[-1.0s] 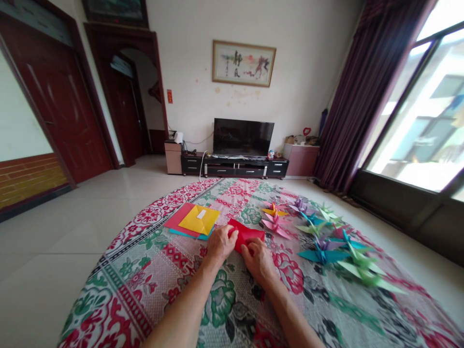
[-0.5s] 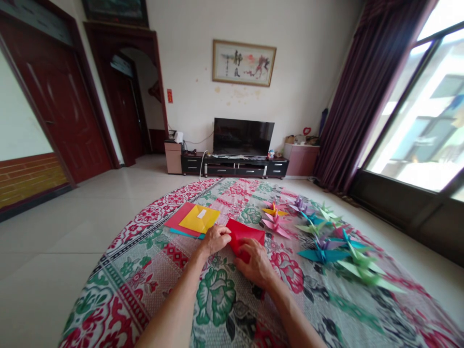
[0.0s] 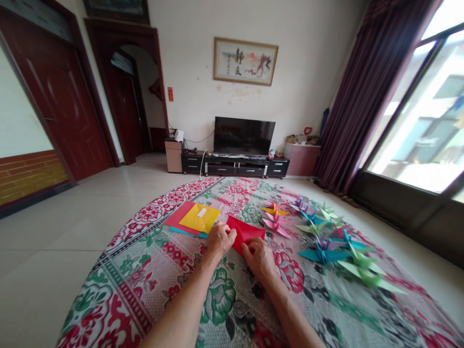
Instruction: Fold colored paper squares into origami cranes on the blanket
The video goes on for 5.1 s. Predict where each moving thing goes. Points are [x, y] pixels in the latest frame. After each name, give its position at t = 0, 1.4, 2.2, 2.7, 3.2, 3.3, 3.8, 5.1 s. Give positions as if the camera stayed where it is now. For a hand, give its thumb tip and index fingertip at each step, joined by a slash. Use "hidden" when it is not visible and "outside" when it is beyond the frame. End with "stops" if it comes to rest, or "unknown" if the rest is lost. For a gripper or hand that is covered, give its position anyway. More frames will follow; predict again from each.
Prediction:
left hand: [232, 229]/[230, 236] [232, 234]/[235, 234] [237, 240]/[237, 242] [236, 235]/[236, 233] [237, 235]/[239, 231] [238, 232]/[239, 229] [235, 224]/[235, 222] [237, 229]/[235, 222]
right hand: [245, 244]/[245, 254] [243, 246]/[245, 255] [253, 240]/[250, 237] [260, 244]/[255, 243] [251, 253]/[246, 250] [251, 251]/[246, 247] [248, 260]/[237, 249] [249, 264]/[233, 254]

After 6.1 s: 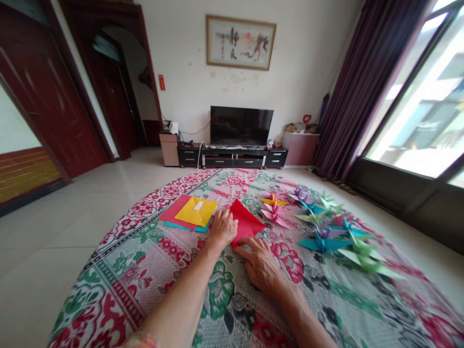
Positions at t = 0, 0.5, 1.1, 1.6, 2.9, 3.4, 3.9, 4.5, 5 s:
left hand: [236, 219]/[235, 215] [237, 220]/[235, 216] [237, 221]/[233, 217] [236, 219]/[233, 215] [233, 223]/[234, 214] [233, 223]/[234, 214] [234, 225]/[234, 215] [235, 236]/[234, 214] [235, 231]/[234, 214]

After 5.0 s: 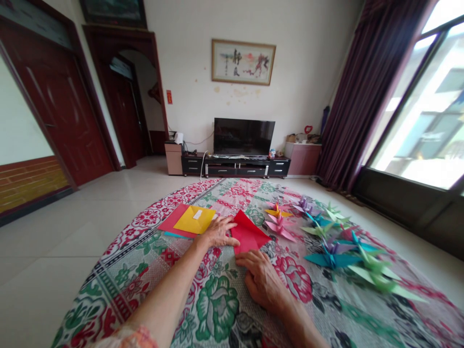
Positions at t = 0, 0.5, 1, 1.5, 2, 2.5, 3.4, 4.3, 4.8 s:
left hand: [238, 244]/[237, 225] [238, 245]/[238, 226] [239, 242]/[238, 225] [238, 230]/[239, 226] [239, 230]/[242, 226] [233, 234]/[240, 229] [231, 219]/[237, 218] [242, 242]/[239, 232] [230, 235]/[235, 235]
right hand: [249, 274]/[232, 263] [241, 261]/[236, 265] [238, 257]/[228, 257] [239, 257]/[232, 256] [239, 257]/[233, 255] [239, 257]/[233, 256] [239, 257]/[233, 256] [260, 249]/[254, 240] [266, 256]/[252, 240]

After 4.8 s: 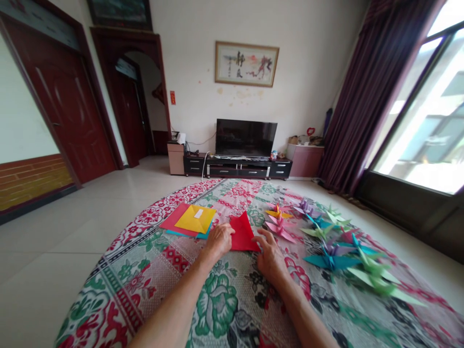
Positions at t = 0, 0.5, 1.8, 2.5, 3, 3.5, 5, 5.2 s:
left hand: [230, 235]/[235, 234] [229, 232]/[234, 233] [239, 239]/[234, 244] [238, 238]/[235, 236] [241, 239]/[242, 238] [241, 238]/[245, 235] stops
right hand: [265, 256]/[252, 240] [260, 249]/[248, 243] [253, 241]/[251, 236] [252, 242]/[248, 242] [252, 242]/[248, 242] stops

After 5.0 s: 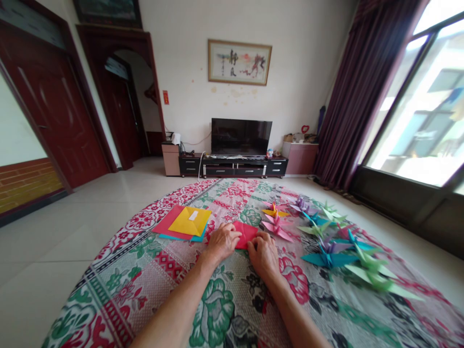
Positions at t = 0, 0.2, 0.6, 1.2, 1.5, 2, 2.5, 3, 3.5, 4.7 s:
red origami paper: [244, 235] [244, 235] [244, 239] [243, 241] [243, 241] [244, 242] [245, 243] [244, 248] stops
left hand: [239, 237]/[243, 236] [238, 239]/[241, 236] [240, 245]/[240, 241] [243, 247]/[242, 241] [243, 247]/[243, 241] [244, 248]/[247, 243] [244, 248]/[245, 246] [242, 246]/[245, 246] [239, 245]/[244, 245] [245, 248]/[247, 249]
right hand: [251, 241]/[250, 246] [252, 241]/[250, 246] [255, 241]/[253, 246] [257, 241]/[255, 245] [258, 241]/[256, 245] [258, 240]/[256, 245] [258, 239]/[256, 241] [254, 243]/[247, 244] [251, 245]/[246, 244] [247, 253]/[244, 243]

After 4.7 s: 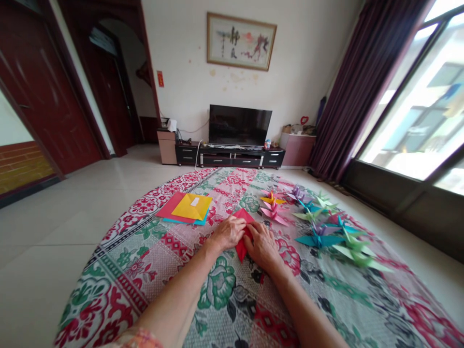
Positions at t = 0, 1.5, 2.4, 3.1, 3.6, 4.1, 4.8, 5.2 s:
right hand: [246, 235]/[244, 227] [247, 255]/[242, 231] [244, 263]/[241, 231] [255, 238]/[250, 234] [255, 232]/[250, 230] [250, 239]/[253, 226] [241, 253]/[249, 232] [240, 256]/[248, 234]

